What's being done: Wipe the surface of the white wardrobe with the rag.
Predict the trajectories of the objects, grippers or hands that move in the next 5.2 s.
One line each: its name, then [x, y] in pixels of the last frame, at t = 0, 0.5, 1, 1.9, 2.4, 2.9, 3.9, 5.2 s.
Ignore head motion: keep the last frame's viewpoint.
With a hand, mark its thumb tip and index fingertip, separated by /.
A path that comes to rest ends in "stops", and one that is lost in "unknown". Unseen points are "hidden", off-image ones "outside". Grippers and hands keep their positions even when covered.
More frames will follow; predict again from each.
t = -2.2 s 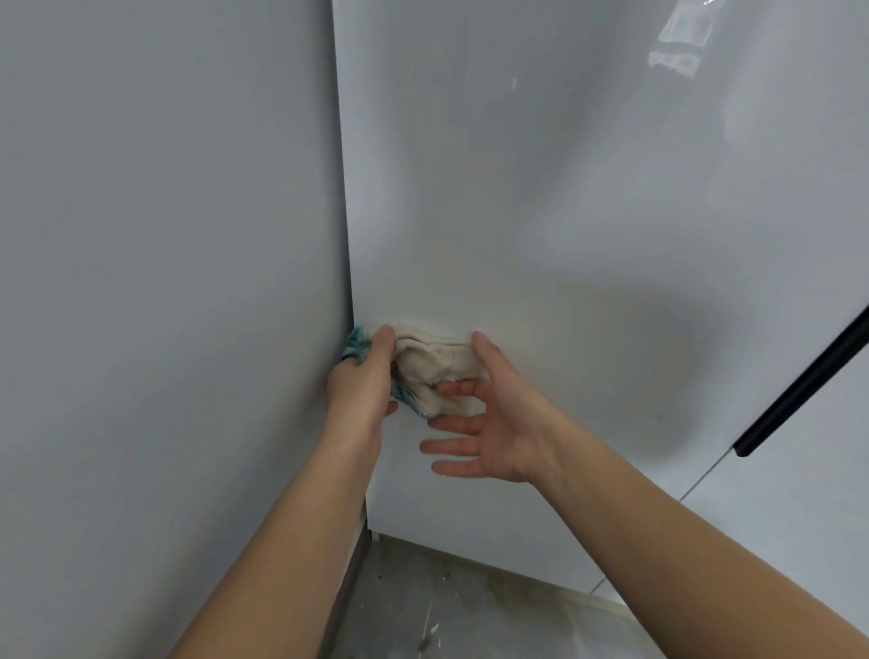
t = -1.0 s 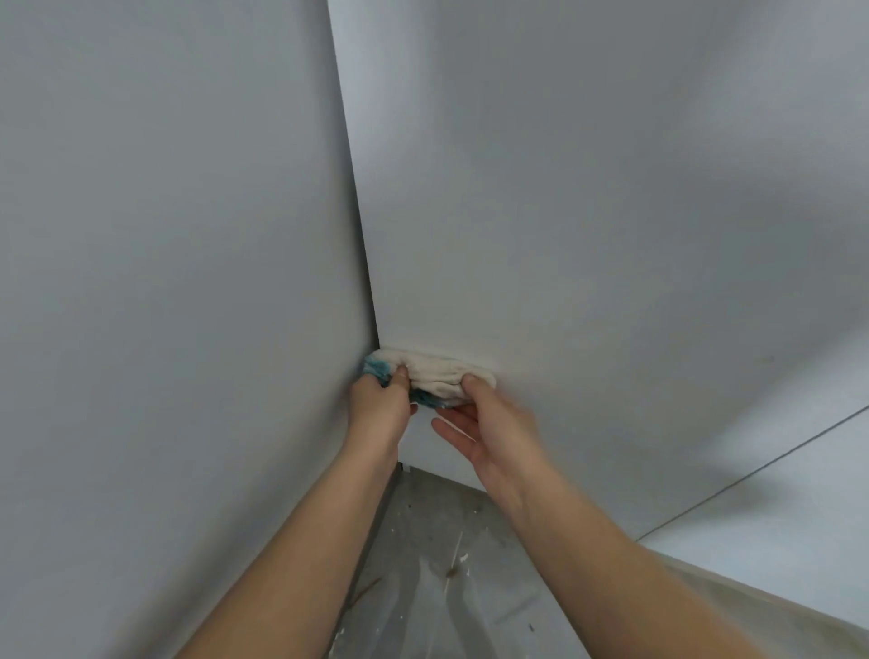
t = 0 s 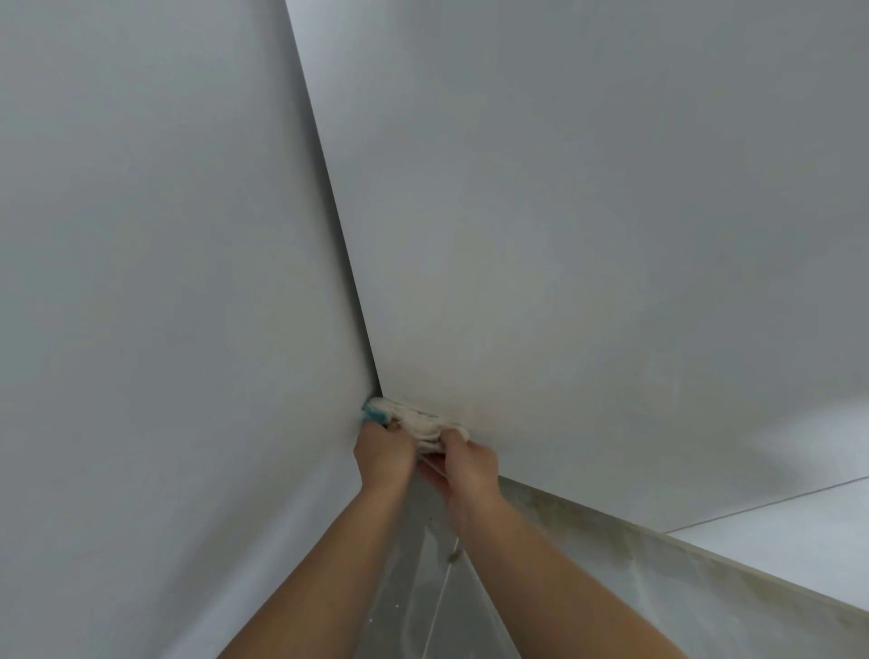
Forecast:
white rag with teal trim: [415, 423] [418, 444] [427, 460] [493, 460] [527, 427] [584, 338] [665, 197] hidden
left hand: [390, 430]/[389, 431] [399, 449]/[393, 451] [407, 466]/[401, 469] [464, 450]/[470, 452] [480, 404]/[492, 408] [518, 298]/[534, 308] [569, 156]/[592, 176] unknown
right hand: [439, 440]/[428, 436] [438, 464]/[430, 455] [448, 472]/[440, 466] [523, 470]/[515, 467] [563, 429]/[556, 430] [658, 331]/[647, 334] [774, 194]/[764, 204] unknown

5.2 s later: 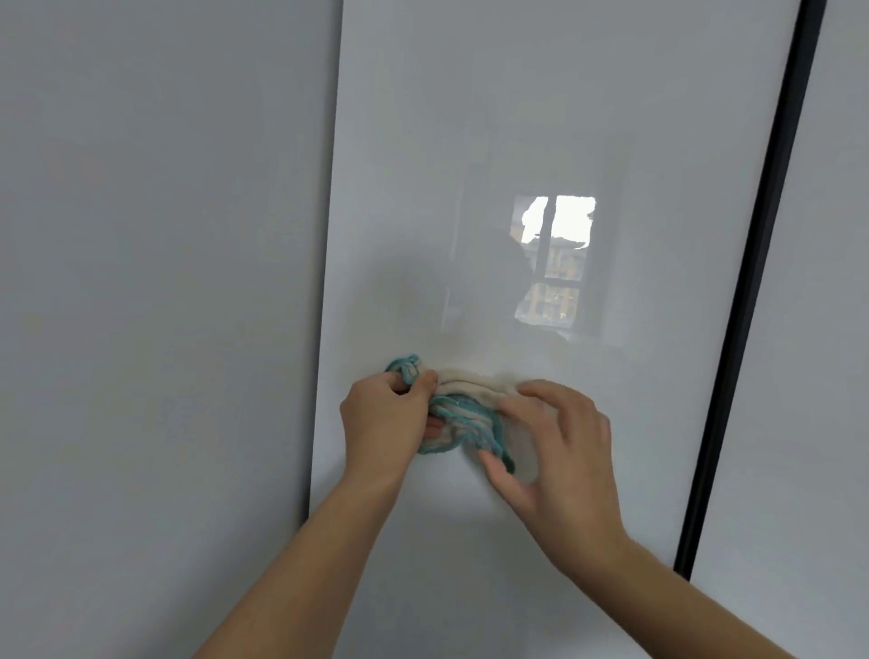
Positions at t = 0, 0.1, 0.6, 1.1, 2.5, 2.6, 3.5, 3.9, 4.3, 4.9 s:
white rag with teal trim: [459, 408] [457, 407] [443, 409] [456, 399] outside outside [631, 135] [623, 234] [612, 338] [593, 477]
left hand: [430, 366]/[435, 393] [429, 368]/[434, 392] [446, 444]/[434, 409] [432, 403]/[436, 406] outside outside [583, 156]/[600, 140] [570, 242]/[590, 239] [574, 344]/[580, 346] [552, 467]/[555, 477]
right hand: [479, 446]/[496, 401] [472, 438]/[474, 409] [481, 414]/[473, 411] [493, 416]/[480, 400] outside outside [675, 160]/[653, 143] [670, 253]/[647, 242] [655, 359]/[636, 345] [641, 484]/[621, 472]

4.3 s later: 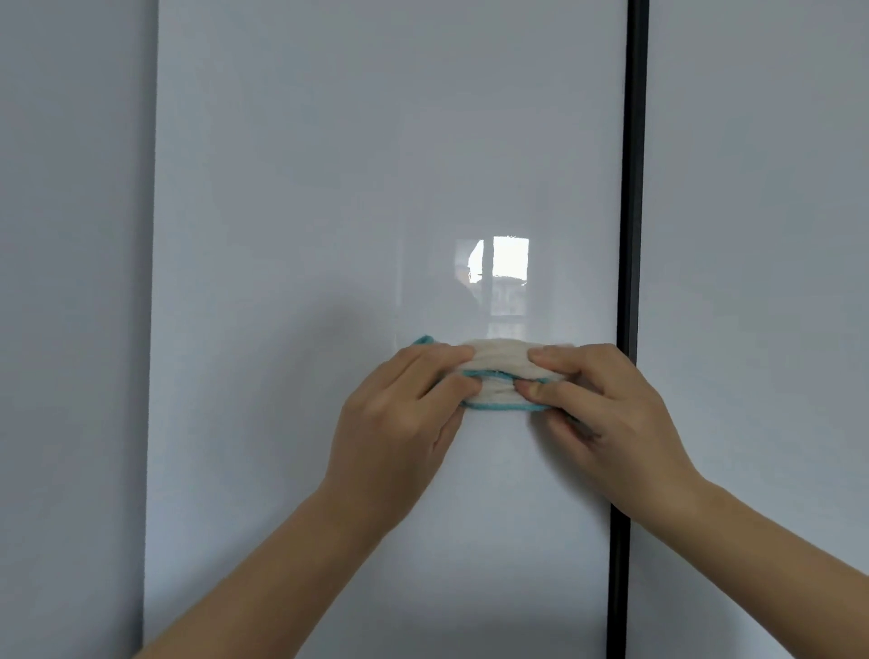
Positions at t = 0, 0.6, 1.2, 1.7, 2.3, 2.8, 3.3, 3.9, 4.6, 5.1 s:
white rag with teal trim: [497, 372] [498, 542] outside outside outside outside outside outside outside outside
left hand: [456, 383]/[463, 385] [448, 537]/[454, 549] outside outside outside outside outside outside outside outside
right hand: [547, 392]/[525, 377] [552, 544]/[532, 530] outside outside outside outside outside outside outside outside

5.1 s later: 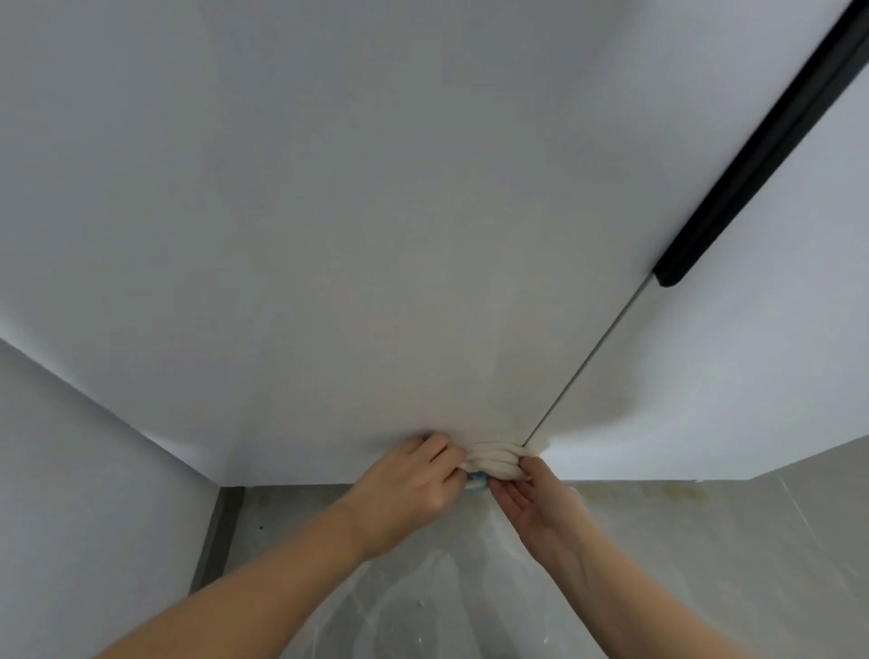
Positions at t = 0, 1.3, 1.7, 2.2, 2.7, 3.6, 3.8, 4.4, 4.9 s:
white rag with teal trim: [493, 463] [533, 339] [613, 151] hidden hidden hidden hidden hidden hidden
left hand: [439, 465]/[450, 475] [462, 350]/[479, 339] [487, 162]/[521, 165] unknown
right hand: [512, 461]/[502, 458] [567, 369]/[571, 330] [659, 214]/[705, 81] unknown

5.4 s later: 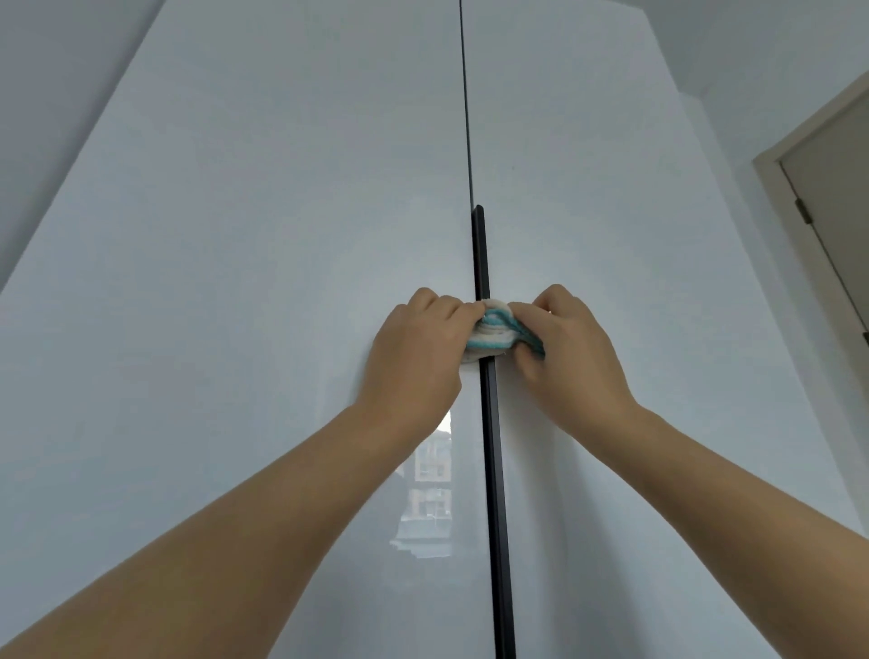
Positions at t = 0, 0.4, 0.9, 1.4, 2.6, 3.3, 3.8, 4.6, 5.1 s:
white rag with teal trim: [493, 330] [504, 432] [516, 625] outside hidden [452, 572] [458, 410] [467, 292] [466, 197]
left hand: [428, 364]/[470, 316] [435, 449]/[475, 413] [444, 650]/[484, 588] outside outside [400, 484]/[434, 478] [454, 418]/[460, 359] [453, 264]/[478, 226] [438, 183]/[459, 159]
right hand: [529, 339]/[509, 323] [540, 447]/[516, 425] [560, 643]/[530, 590] outside unknown

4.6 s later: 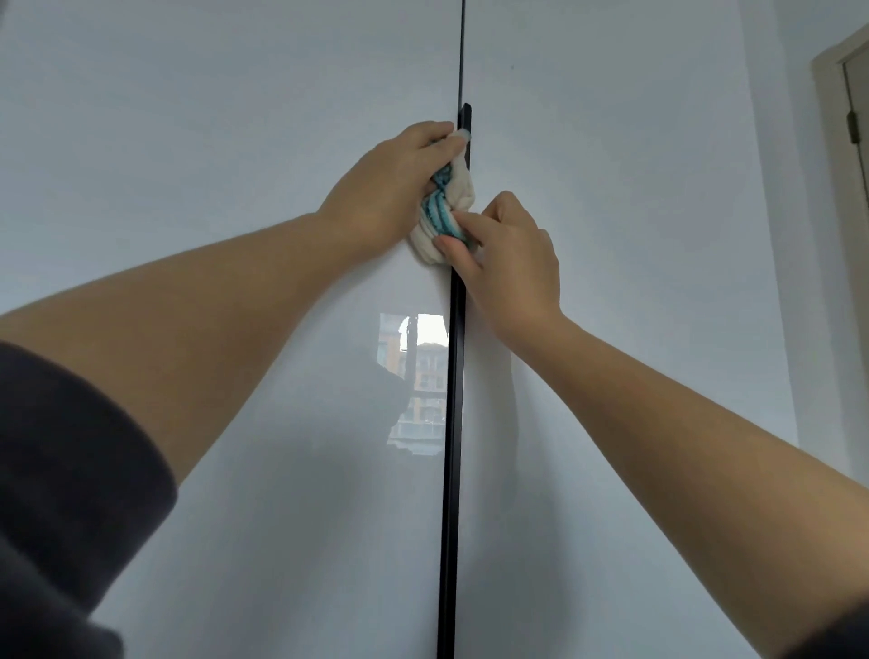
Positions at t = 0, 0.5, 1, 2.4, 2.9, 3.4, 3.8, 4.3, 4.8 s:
white rag with teal trim: [445, 207] [451, 92] outside outside outside outside outside outside outside
left hand: [432, 173]/[462, 129] [419, 73]/[447, 42] outside outside outside outside outside stops
right hand: [445, 231]/[452, 229] [464, 114]/[464, 116] outside outside outside outside outside outside outside

